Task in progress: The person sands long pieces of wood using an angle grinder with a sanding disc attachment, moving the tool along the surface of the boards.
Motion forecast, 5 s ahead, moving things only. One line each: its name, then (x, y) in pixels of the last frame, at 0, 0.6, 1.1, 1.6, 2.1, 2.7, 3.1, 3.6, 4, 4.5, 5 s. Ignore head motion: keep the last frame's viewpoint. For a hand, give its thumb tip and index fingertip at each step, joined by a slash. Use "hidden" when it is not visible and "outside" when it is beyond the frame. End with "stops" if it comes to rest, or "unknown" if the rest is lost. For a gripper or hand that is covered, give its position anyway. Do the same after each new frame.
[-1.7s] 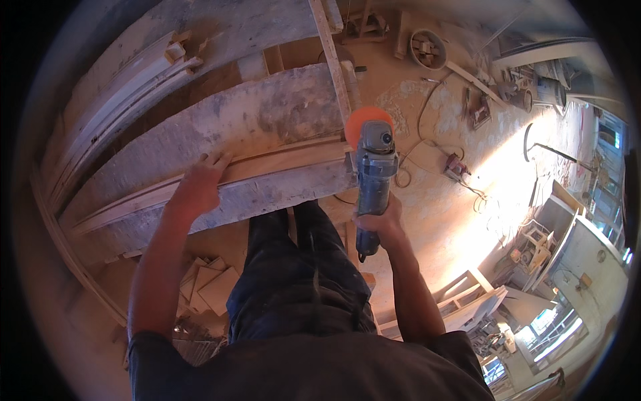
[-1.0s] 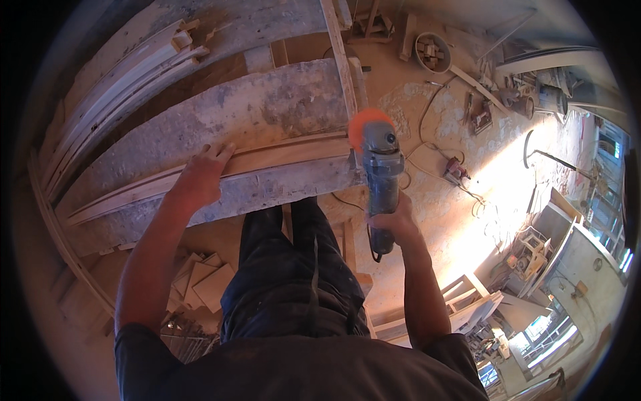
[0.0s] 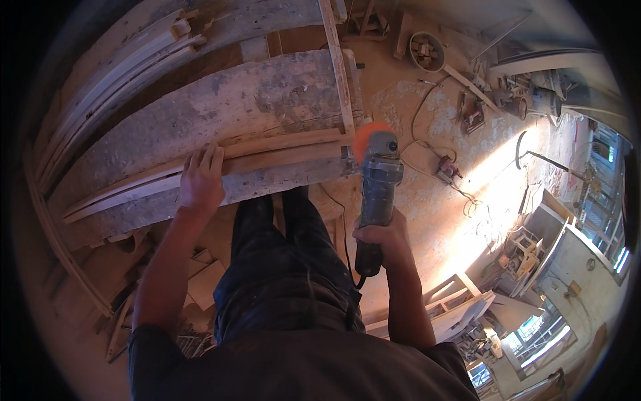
angle grinder with orange sanding disc: (378, 195) (379, 205) (391, 205) (378, 183) (374, 185) (387, 189) (376, 167) (394, 190) (387, 233) (383, 246) (379, 250)
long grooved wooden rail with tenons: (195, 169) (192, 169) (188, 141) (194, 146) (188, 147) (189, 140) (188, 136) (190, 136) (186, 136) (41, 174) (97, 103)
left hand: (212, 174)/(218, 149) (214, 172)/(222, 146) (219, 144)/(220, 116) (235, 147)/(236, 118) (237, 148)/(239, 116) (233, 146)/(241, 111) (229, 143)/(241, 106) (207, 139)/(189, 117) (118, 147)/(121, 149) unknown
right hand: (363, 231)/(364, 217) (363, 239)/(362, 224) (372, 243)/(373, 226) (360, 217)/(363, 201) (358, 219)/(355, 205) (369, 227)/(365, 212) (360, 201)/(362, 184) (379, 224)/(377, 210) (372, 257)/(369, 243) (361, 267)/(363, 247) (356, 270)/(354, 254)

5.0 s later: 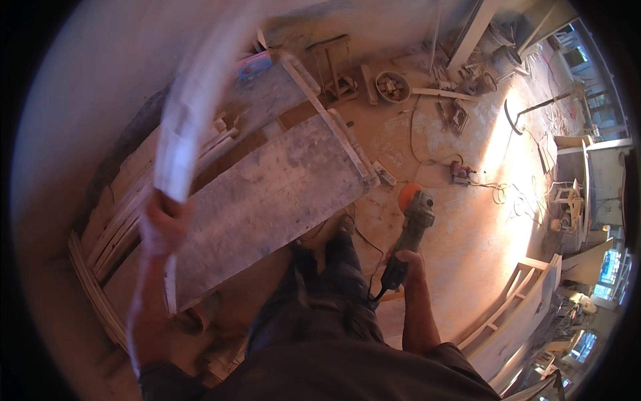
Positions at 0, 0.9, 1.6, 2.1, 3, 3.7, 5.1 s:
angle grinder with orange sanding disc: (412, 233) (401, 182) (388, 160) (398, 155) (406, 181) (402, 180) (392, 173)
long grooved wooden rail with tenons: (176, 170) (267, 208) (263, 212) (263, 216) (265, 222) (262, 214) (256, 211)
left hand: (183, 204)/(171, 201) (303, 192)/(297, 167) (297, 195)/(293, 168) (298, 198)/(296, 170) (304, 202)/(306, 178) (303, 192)/(300, 174) (296, 195)/(293, 171)
right hand: (401, 256)/(396, 247) (397, 210)/(393, 203) (393, 186)/(388, 177) (403, 181)/(396, 173) (409, 206)/(401, 202) (403, 207)/(398, 199) (394, 200)/(389, 192)

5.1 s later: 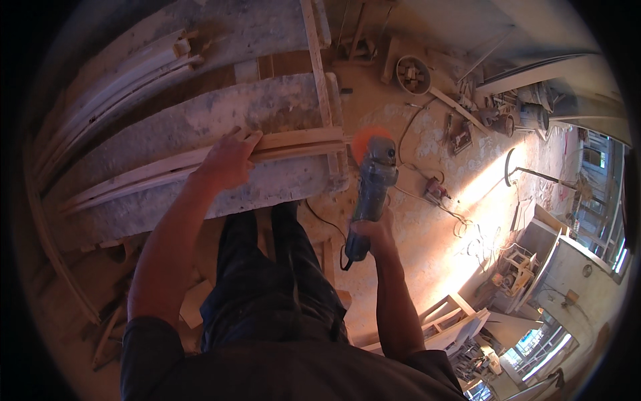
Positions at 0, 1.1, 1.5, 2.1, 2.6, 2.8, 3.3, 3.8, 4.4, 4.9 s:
angle grinder with orange sanding disc: (373, 190) (375, 253) (248, 239) (166, 249) (105, 239) (91, 243) (79, 248) (82, 244) (118, 235) (99, 241)
long grooved wooden rail with tenons: (200, 161) (193, 163) (165, 162) (160, 188) (152, 183) stops
left hand: (247, 164)/(256, 133) (223, 169)/(233, 147) (120, 193)/(109, 173) (112, 216)/(107, 201) (107, 245)/(111, 239) (94, 245)/(97, 242) (76, 249)/(83, 246) (80, 247)/(83, 246) (119, 241)/(123, 240) (101, 243)/(106, 242)
right hand: (358, 225)/(357, 209) (358, 283)/(359, 266) (239, 272)/(246, 250) (165, 282)/(170, 273) (117, 272)/(117, 259) (98, 273)/(98, 259) (87, 277)/(88, 266) (91, 275)/(94, 260) (127, 274)/(131, 264) (110, 274)/(116, 261)

